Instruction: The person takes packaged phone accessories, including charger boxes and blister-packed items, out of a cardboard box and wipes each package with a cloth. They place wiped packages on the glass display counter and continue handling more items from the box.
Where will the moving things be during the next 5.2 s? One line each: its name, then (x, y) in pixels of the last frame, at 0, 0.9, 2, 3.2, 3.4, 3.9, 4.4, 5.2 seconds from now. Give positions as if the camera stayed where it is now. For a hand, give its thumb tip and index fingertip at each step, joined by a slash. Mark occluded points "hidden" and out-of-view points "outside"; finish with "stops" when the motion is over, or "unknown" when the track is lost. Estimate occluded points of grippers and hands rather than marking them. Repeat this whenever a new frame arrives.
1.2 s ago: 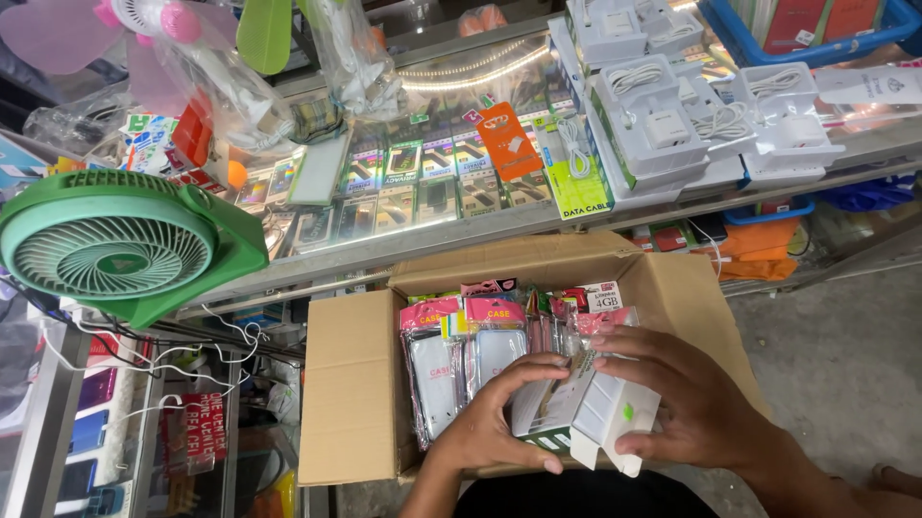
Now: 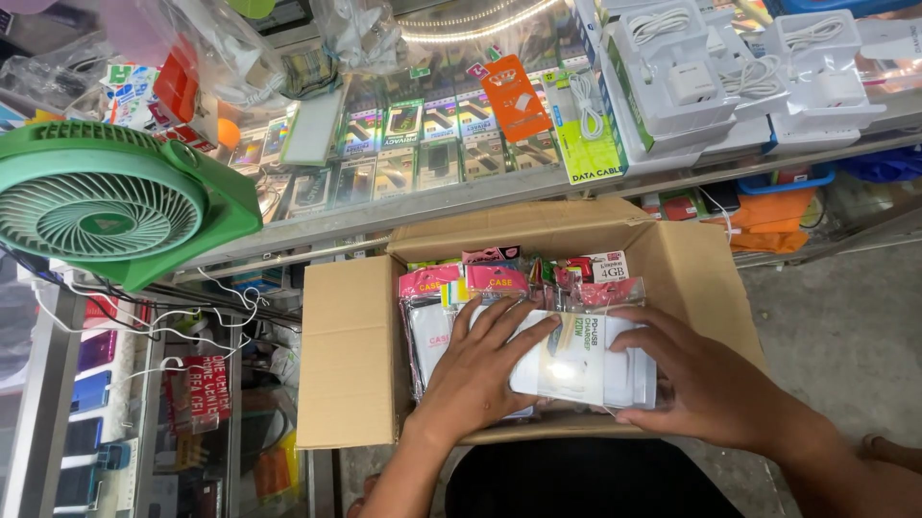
white and green charger box: (576, 358) (591, 308) (477, 196) (746, 68) (793, 46) stops
white tray with charger and cable: (634, 366) hidden (596, 355) (697, 344) (715, 315) (528, 325) (514, 326) (534, 332)
pink wiping cloth: hidden (630, 343) (630, 343) (630, 343) (630, 343) (630, 343) (597, 331) (550, 305)
left hand: (543, 407)/(553, 320) (466, 298)/(514, 285) (473, 212)/(449, 188) outside (772, 187)/(756, 120) (522, 325)/(523, 304) (510, 331)/(510, 309) (528, 333)/(518, 296)
right hand: (627, 422)/(613, 348) (672, 327)/(648, 313) (629, 390)/(611, 365) (726, 389)/(711, 367) (741, 358)/(716, 335) (606, 349)/(588, 346) (616, 337)/(627, 322) (559, 324)/(554, 302)

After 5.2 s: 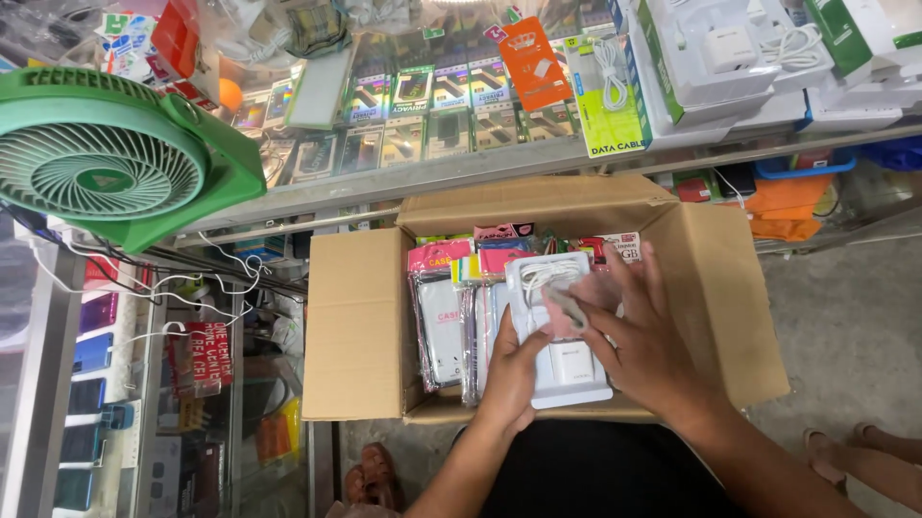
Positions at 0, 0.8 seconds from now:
white tray with charger and cable: (558, 329) (519, 309)
pink wiping cloth: (579, 304) (588, 337)
left hand: (552, 330)/(541, 291) (548, 335)/(514, 284)
right hand: (587, 324)/(582, 301) (588, 358)/(590, 338)

